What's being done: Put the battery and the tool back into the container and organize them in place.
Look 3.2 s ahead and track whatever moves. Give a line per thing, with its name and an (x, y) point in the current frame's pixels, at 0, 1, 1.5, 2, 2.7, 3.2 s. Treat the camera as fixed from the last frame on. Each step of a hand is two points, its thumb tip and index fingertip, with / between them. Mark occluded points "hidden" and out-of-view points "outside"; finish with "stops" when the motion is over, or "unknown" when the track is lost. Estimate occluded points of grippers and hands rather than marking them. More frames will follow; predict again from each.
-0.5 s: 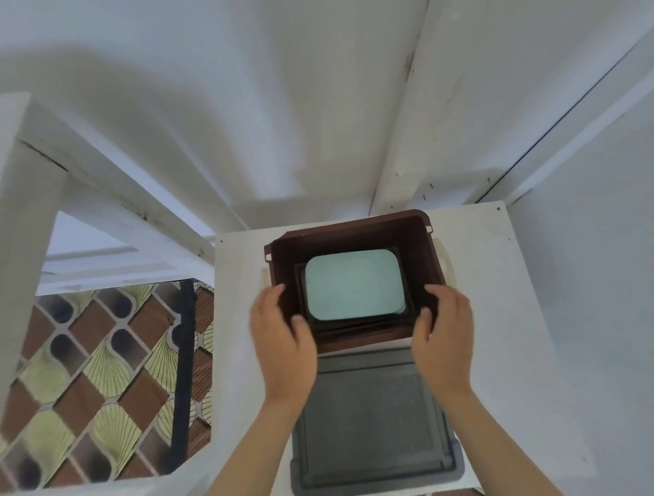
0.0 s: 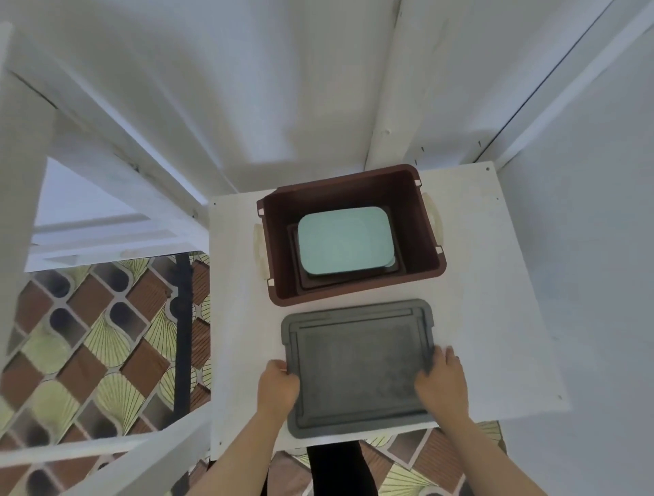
gray plastic container lid: (360, 367) (347, 243) (345, 228) stops
left hand: (289, 379)/(283, 367) (247, 261)/(240, 246) (255, 254)/(271, 235) (264, 253)/(246, 240) (283, 253)/(259, 229) (293, 251)/(259, 233)
right hand: (424, 374)/(434, 352) (454, 240)/(448, 210) (427, 221)/(424, 198) (430, 227)/(444, 197) (419, 260)/(429, 230) (400, 262)/(424, 236)

